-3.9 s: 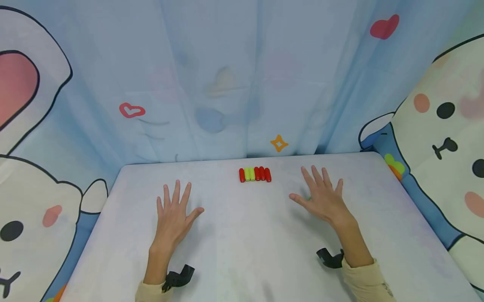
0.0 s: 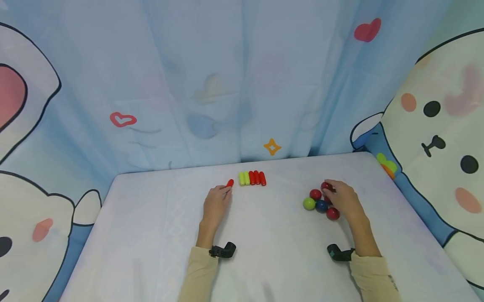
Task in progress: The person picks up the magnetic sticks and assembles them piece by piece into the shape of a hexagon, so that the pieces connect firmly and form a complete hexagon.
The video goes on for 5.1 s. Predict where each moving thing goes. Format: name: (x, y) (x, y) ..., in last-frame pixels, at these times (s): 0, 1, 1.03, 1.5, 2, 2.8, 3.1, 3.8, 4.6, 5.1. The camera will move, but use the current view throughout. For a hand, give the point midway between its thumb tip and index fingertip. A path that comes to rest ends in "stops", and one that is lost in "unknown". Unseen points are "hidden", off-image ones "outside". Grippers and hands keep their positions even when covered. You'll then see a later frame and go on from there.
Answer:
red magnetic stick: (229, 185) (223, 190) (223, 190) (223, 191) (220, 189) (209, 196) (206, 199) (206, 200) (213, 204) (217, 205)
red magnetic ball: (326, 186) (327, 188) (327, 188) (332, 186) (339, 183) (355, 182) (353, 181) (321, 172) (258, 195) (248, 202)
left hand: (244, 188) (236, 190) (236, 190) (237, 190) (232, 188) (220, 192) (217, 195) (216, 196) (223, 201) (228, 202)
right hand: (334, 185) (335, 185) (335, 185) (343, 179) (351, 176) (369, 175) (367, 173) (335, 166) (273, 188) (264, 196)

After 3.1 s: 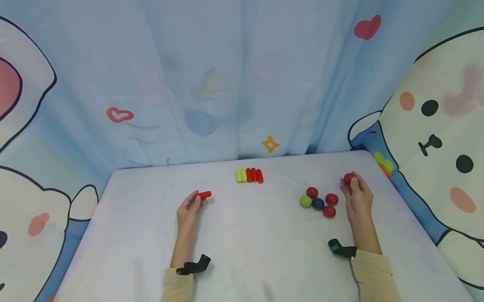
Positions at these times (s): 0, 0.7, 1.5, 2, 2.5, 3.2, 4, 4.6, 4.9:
red magnetic stick: (203, 195) (203, 197) (210, 201) (214, 202) (218, 204) (225, 207) (221, 210) (214, 212) (214, 213)
red magnetic ball: (349, 180) (318, 170) (256, 192) (245, 200) (243, 202) (238, 207) (234, 207) (228, 208) (226, 209)
left hand: (214, 192) (214, 193) (220, 198) (225, 199) (230, 201) (236, 204) (239, 207) stops
right hand: (364, 172) (332, 164) (270, 186) (262, 193) (258, 195) (252, 200) (250, 202) (247, 206) (247, 207)

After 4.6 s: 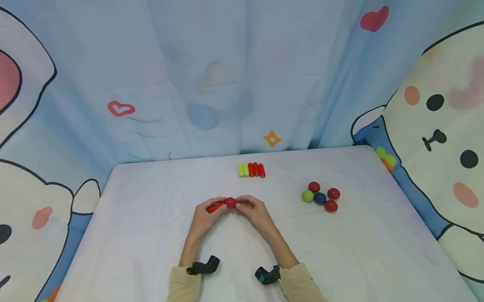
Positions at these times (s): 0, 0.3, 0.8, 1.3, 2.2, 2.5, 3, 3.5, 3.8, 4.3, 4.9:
red magnetic stick: (216, 207) (216, 208) (214, 207) (212, 206) (212, 208) (210, 207) (206, 206) hidden hidden hidden hidden
red magnetic ball: (230, 203) (228, 204) (225, 201) (219, 199) (220, 202) (216, 200) (211, 199) (210, 200) (213, 202) (218, 202) (221, 203)
red magnetic stick: (262, 170) (262, 170) (262, 170) (262, 170) (262, 170) (262, 170) (264, 173) (270, 174) (267, 181) (244, 192) (237, 196)
left hand: (241, 200) (241, 201) (239, 198) (236, 196) (237, 198) (233, 196) (229, 195) (228, 196) (231, 196) (236, 198) (238, 199)
right hand: (249, 201) (249, 202) (249, 200) (248, 200) (274, 168) (273, 170) (274, 173) (283, 172) (281, 176) (260, 187) (253, 191)

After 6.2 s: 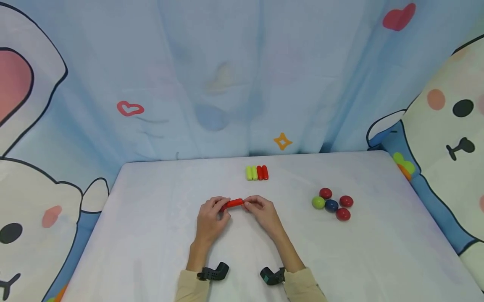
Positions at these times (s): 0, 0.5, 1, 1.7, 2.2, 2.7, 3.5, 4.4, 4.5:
right hand: (258, 201) (257, 202) (255, 204) (260, 197) (273, 195) (281, 193) (282, 194) (290, 191) (292, 191)

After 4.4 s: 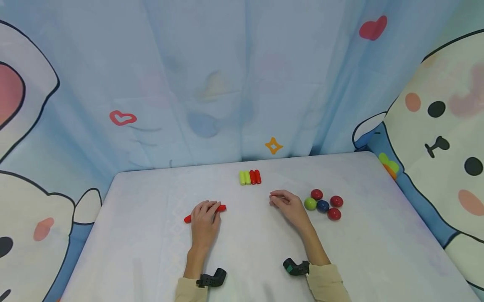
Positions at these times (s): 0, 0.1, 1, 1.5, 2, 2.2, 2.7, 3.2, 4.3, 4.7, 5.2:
blue magnetic ball: (323, 206) (323, 206) (323, 206) (323, 206) (323, 206) (322, 204) (323, 204) (323, 201) (289, 182) (283, 183) (266, 192)
left hand: (234, 205) (234, 205) (234, 205) (234, 205) (234, 205) (234, 205) (234, 205) (235, 206) (236, 208) (240, 209) (244, 210)
right hand: (283, 194) (285, 193) (310, 192) (323, 192) (331, 199) (331, 201) (331, 203) (332, 200) (303, 176) (298, 178) (280, 185)

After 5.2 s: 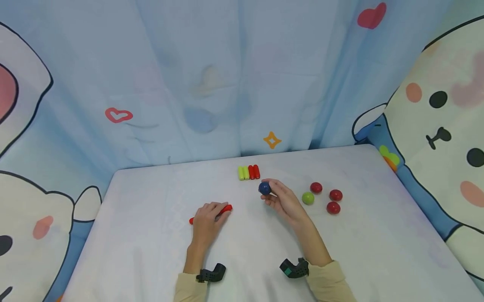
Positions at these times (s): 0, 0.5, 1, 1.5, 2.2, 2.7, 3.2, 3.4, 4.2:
red magnetic stick: (192, 221) (196, 219) (197, 219) (195, 211) (190, 223) (189, 221) (183, 215) (183, 215) (179, 220)
red magnetic stick: (225, 209) (231, 210) (232, 211) (226, 210) (222, 212) (223, 213) (219, 211) (218, 211) (212, 208)
blue magnetic ball: (265, 188) (250, 199) (243, 208) (237, 209) (231, 205) (232, 207) (224, 204) (224, 204) (217, 202)
left hand: (243, 206) (247, 208) (248, 209) (244, 208) (241, 204) (242, 205) (236, 201) stops
right hand: (278, 180) (263, 195) (256, 203) stops

